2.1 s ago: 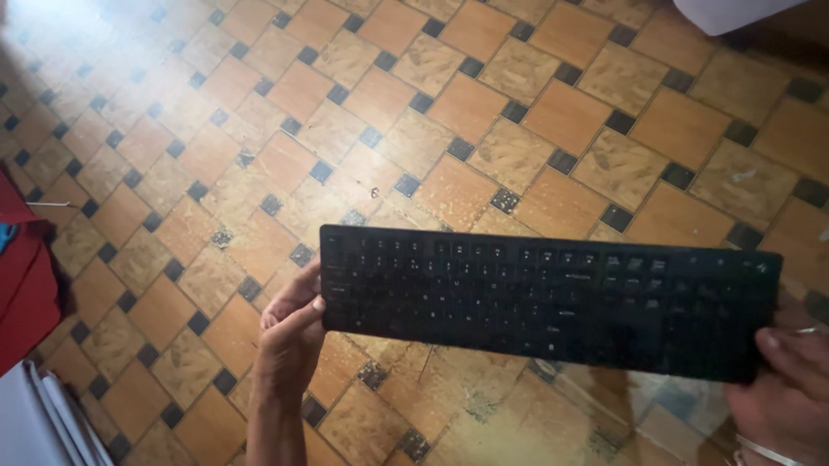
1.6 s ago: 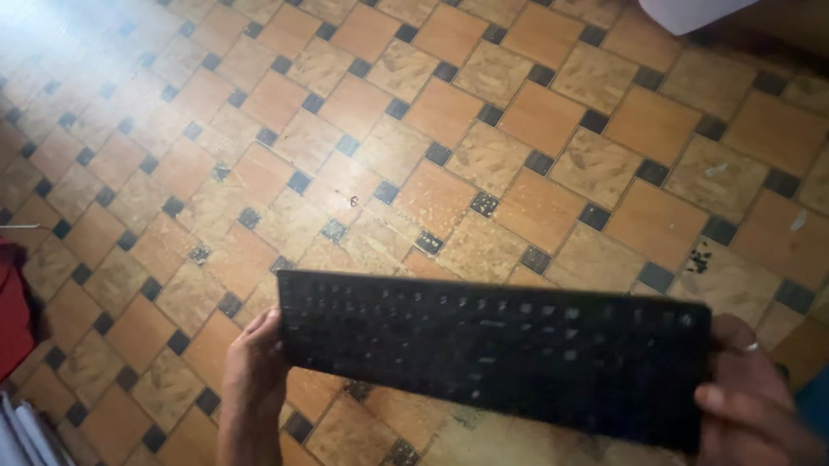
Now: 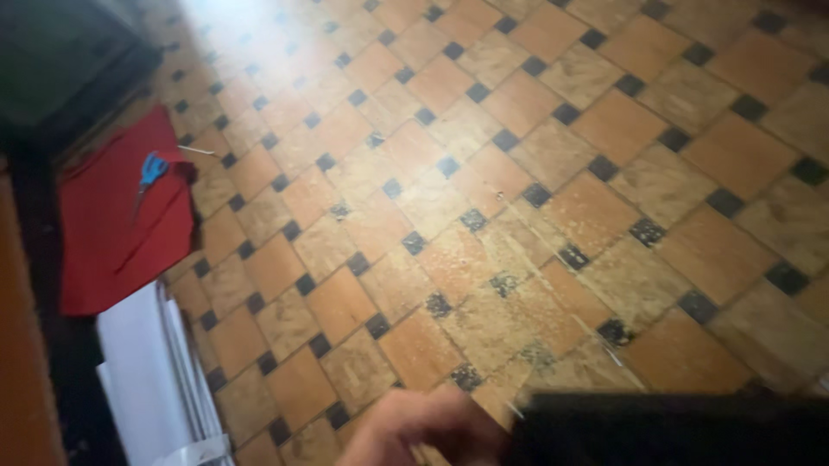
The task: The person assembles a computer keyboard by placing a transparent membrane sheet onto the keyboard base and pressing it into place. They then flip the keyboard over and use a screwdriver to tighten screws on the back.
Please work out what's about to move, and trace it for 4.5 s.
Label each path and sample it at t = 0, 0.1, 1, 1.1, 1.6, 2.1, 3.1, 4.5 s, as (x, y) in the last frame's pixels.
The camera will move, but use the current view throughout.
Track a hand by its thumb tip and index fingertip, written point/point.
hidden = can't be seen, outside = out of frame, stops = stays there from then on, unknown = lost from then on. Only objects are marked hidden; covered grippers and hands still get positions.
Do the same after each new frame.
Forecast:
black computer keyboard: (674, 432) (654, 415) (613, 359) (614, 358) (658, 341) (644, 349) (603, 349) (611, 351)
left hand: outside/(490, 454) (427, 391)/(431, 371) (423, 286)/(423, 275) (421, 289)/(423, 277) (433, 289)/(445, 280) (468, 301)/(461, 299) (458, 309)/(446, 310) (494, 302)/(479, 288)

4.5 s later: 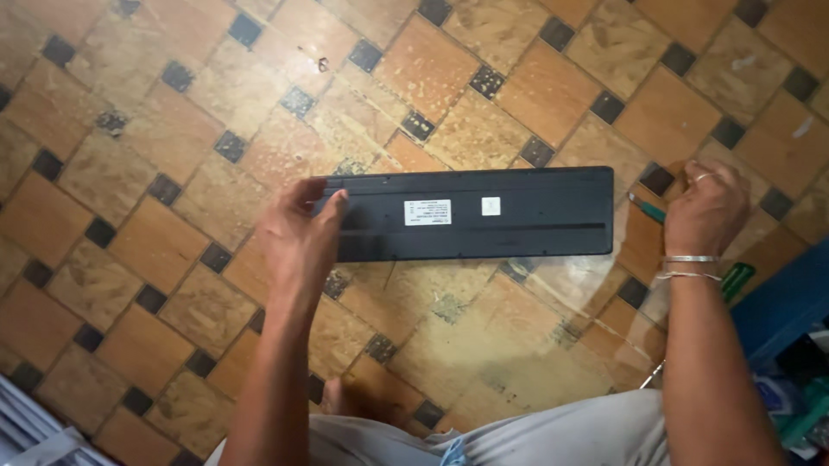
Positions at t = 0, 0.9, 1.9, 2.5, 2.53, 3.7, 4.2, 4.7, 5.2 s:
left hand: (340, 193)/(323, 180) (405, 197)/(418, 196) (441, 214)/(517, 232) (445, 216)/(513, 235) (445, 218)/(510, 236) (460, 230)/(482, 239) (464, 232)/(484, 240) (463, 231)/(485, 240) (459, 237)/(475, 242)
right hand: (702, 169)/(687, 154) (708, 160)/(708, 154) (512, 258)/(497, 250) (519, 261)/(506, 252) (524, 256)/(511, 248) (547, 217)/(538, 186) (545, 214)/(543, 176) (546, 217)/(536, 176) (569, 213)/(576, 172)

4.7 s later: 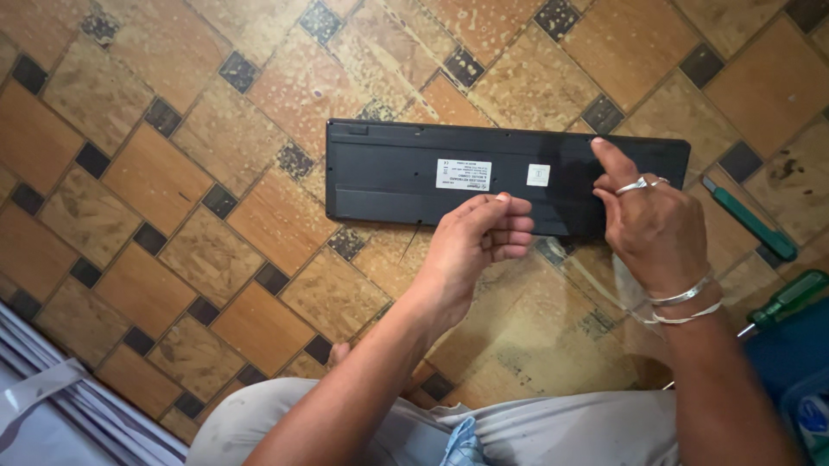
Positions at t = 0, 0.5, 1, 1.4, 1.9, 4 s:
green-handled screwdriver: (755, 325) (755, 325) (755, 325) (766, 322) outside (786, 205)
left hand: (501, 198)/(524, 211) (495, 204)/(511, 211) (480, 201)/(493, 204) (499, 197)/(514, 211) (488, 217)/(500, 183) (479, 222)/(500, 190)
right hand: (597, 191)/(598, 141) (625, 189)/(645, 141) (784, 274)/(828, 272) (765, 278)/outside (787, 288)/outside (827, 260)/(799, 234)

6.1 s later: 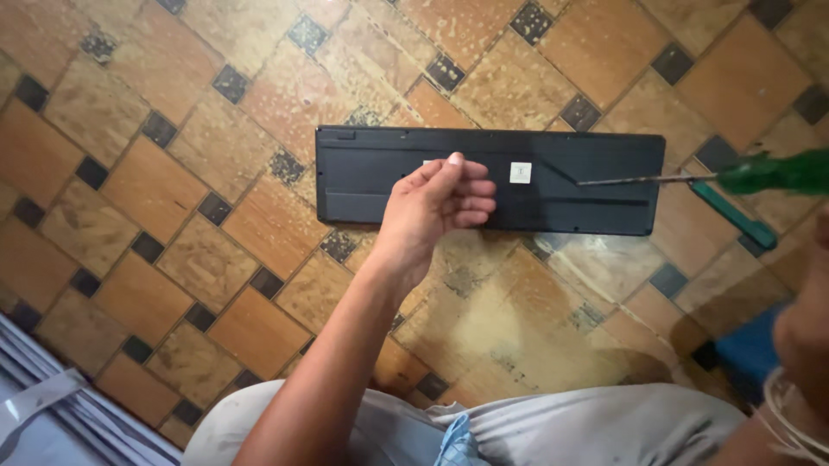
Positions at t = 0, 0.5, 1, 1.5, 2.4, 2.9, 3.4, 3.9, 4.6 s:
green-handled screwdriver: hidden (709, 191) (699, 197) (703, 193) (689, 190) (697, 190) (719, 187) (739, 185) (724, 176)
left hand: (458, 163)/(479, 173) (467, 170)/(475, 178) (477, 169)/(479, 170) (474, 173)/(487, 165) (479, 177)/(484, 169) (479, 175)/(485, 174) (478, 176)/(483, 173) (476, 169)/(485, 170) (474, 168)/(485, 168)

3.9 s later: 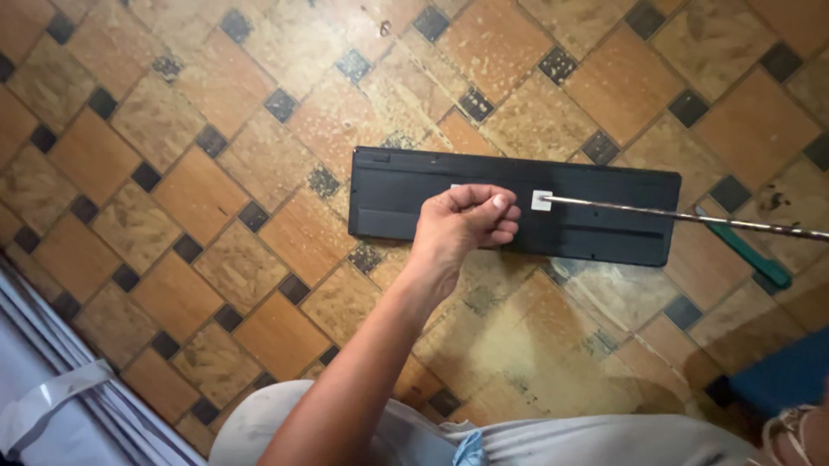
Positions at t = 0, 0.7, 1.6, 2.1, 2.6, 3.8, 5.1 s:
green-handled screwdriver: (751, 225) (737, 216) hidden hidden (726, 225) (546, 261) (525, 349)
left hand: (501, 195)/(509, 197) (499, 195)/(509, 195) (500, 200)/(508, 193) (501, 201)/(507, 193) (506, 200)/(509, 199) (408, 179)/(418, 151) (428, 154)/(440, 137)
right hand: (796, 279)/(788, 255) (822, 276)/(798, 251) unknown

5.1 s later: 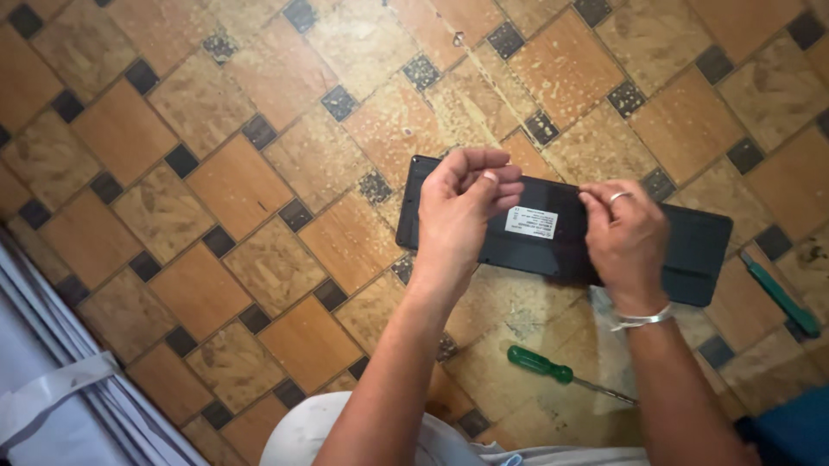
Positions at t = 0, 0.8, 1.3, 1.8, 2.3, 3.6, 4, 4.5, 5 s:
left hand: (489, 173)/(503, 157) (490, 169)/(507, 148) (489, 169)/(504, 148) (495, 166)/(507, 147) (486, 159)/(499, 139) (488, 137)/(528, 151) (489, 140)/(522, 148) (417, 116)/(453, 105) (336, 110)/(377, 84)
right hand: (587, 194)/(586, 188) (598, 190)/(586, 177) (591, 204)/(577, 191) (582, 202)/(574, 201) (599, 206)/(578, 190) (508, 191)/(510, 177) (514, 180)/(515, 176) (516, 172)/(523, 167) (506, 180)/(512, 175)

